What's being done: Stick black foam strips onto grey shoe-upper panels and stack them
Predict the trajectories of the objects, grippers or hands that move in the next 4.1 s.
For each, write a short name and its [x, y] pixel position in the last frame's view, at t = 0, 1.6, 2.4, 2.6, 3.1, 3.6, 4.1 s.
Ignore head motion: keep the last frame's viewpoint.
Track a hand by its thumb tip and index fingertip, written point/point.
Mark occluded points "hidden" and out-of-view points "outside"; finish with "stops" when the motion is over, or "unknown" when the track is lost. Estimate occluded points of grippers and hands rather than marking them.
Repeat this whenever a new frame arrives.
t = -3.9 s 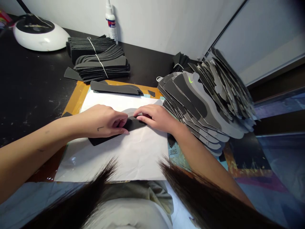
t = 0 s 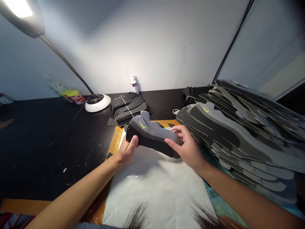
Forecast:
grey shoe-upper panel with black foam strip: [153, 135] [147, 132] [139, 134] [141, 133] [143, 135] stops
left hand: [136, 134]/[142, 135] [137, 127]/[136, 146] [158, 147]/[152, 161] [159, 148]/[152, 163] [151, 142]/[146, 157] [137, 132]/[139, 150] [125, 127]/[131, 129]

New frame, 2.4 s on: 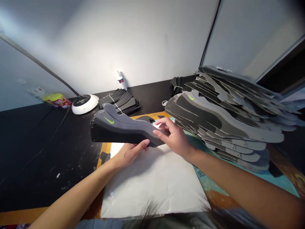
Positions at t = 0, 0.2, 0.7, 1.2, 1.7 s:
grey shoe-upper panel with black foam strip: [128, 130] [129, 129] [132, 130] stops
left hand: [147, 140]/[144, 154] [149, 141]/[144, 156] [141, 136]/[138, 151] [126, 129]/[130, 145] [113, 125]/[120, 126]

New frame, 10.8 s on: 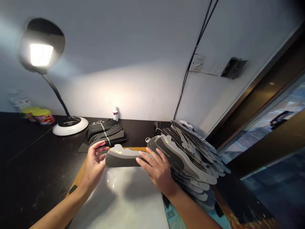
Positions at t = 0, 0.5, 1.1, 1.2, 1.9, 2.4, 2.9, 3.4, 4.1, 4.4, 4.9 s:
grey shoe-upper panel with black foam strip: [130, 158] [129, 156] [127, 154] [126, 154] [130, 152] [131, 152] [130, 152] [128, 151] [127, 152] stops
left hand: [110, 153]/[108, 143] [113, 154]/[112, 144] [107, 150]/[104, 142] [106, 149]/[103, 143] [108, 151]/[106, 146] [110, 152]/[106, 146] [115, 156]/[104, 145] [113, 156]/[101, 146] [113, 156]/[102, 148] stops
right hand: [149, 164]/[136, 160] [145, 166]/[139, 152] [151, 160]/[151, 143] [149, 159]/[150, 143] [142, 163]/[142, 161] [142, 160]/[139, 173] [155, 154]/[146, 166] [157, 151]/[148, 164] [158, 148]/[152, 168] [155, 155]/[148, 159] [152, 157]/[143, 154]

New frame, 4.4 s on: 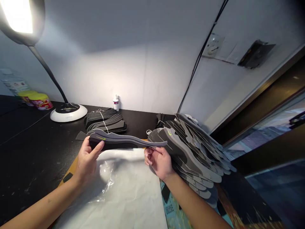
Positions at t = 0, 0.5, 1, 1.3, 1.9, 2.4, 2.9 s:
grey shoe-upper panel with black foam strip: [125, 141] [124, 143] [122, 146] [122, 147] [122, 146] [127, 143] [132, 144]
left hand: [105, 141]/[100, 137] [102, 138]/[99, 138] [98, 136]/[95, 138] [97, 135]/[95, 138] [94, 135]/[94, 138] [94, 135]/[97, 139] [98, 137]/[100, 135]
right hand: [156, 147]/[149, 150] [153, 149]/[143, 145] [149, 149]/[147, 163] [147, 151]/[145, 170] [149, 151]/[143, 157] [154, 143]/[151, 155] [157, 142]/[155, 159]

